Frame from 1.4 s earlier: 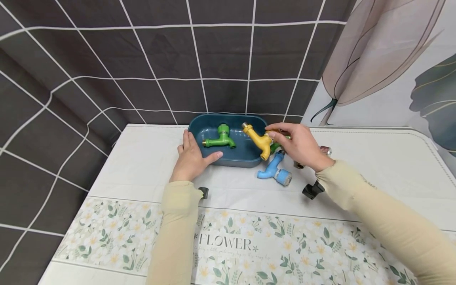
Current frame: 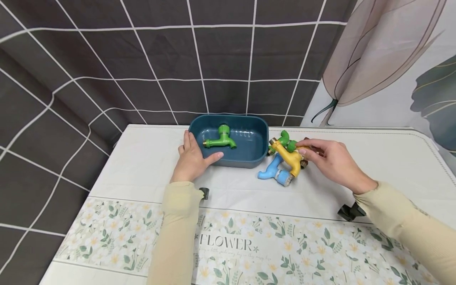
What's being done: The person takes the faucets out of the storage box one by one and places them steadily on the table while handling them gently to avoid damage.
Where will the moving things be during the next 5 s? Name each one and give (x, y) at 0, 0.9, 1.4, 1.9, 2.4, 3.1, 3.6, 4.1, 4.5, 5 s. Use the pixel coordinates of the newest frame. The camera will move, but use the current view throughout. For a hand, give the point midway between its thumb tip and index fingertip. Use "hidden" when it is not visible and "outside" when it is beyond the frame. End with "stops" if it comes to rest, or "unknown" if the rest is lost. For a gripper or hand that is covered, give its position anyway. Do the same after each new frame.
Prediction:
yellow faucet: (291, 159) (301, 172) (304, 176) (305, 179) stops
right hand: (301, 149) (311, 162) (315, 167) (315, 171) (314, 171) (314, 172) (315, 173) (315, 172) (316, 172) (320, 167)

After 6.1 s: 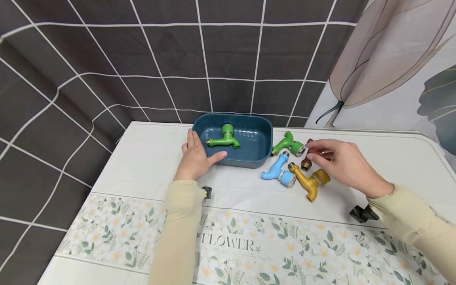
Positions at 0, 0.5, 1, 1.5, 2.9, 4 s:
right hand: (311, 153) (303, 149) (294, 146) (276, 138) (243, 130) (233, 144)

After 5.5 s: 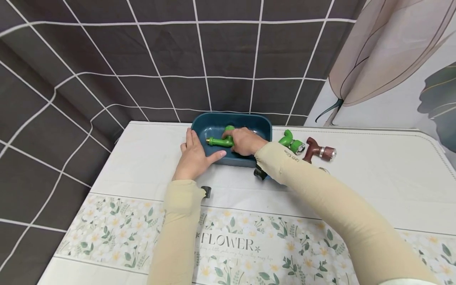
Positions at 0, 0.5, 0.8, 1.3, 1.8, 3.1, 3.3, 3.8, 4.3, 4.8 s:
long green faucet: (227, 141) (227, 141) (227, 139) (229, 137) (231, 137) (244, 138) (247, 139) (255, 140) (266, 145) (276, 149)
right hand: (228, 144) (230, 142) (230, 140) (232, 138) (233, 139) (248, 140) (250, 140) (259, 142) (270, 146) (279, 150)

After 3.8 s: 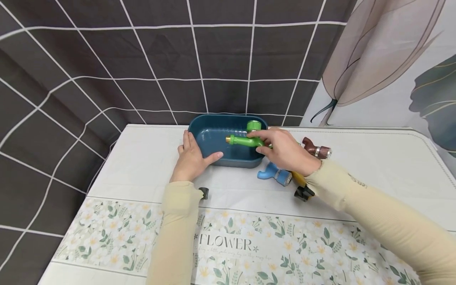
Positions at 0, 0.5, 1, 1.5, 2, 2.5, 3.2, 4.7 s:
long green faucet: (252, 141) (262, 145) (272, 149) (279, 153) (288, 156) (298, 159) (315, 164) (342, 168)
right hand: (255, 142) (266, 146) (275, 150) (283, 155) (294, 158) (303, 162) (321, 167) (353, 170)

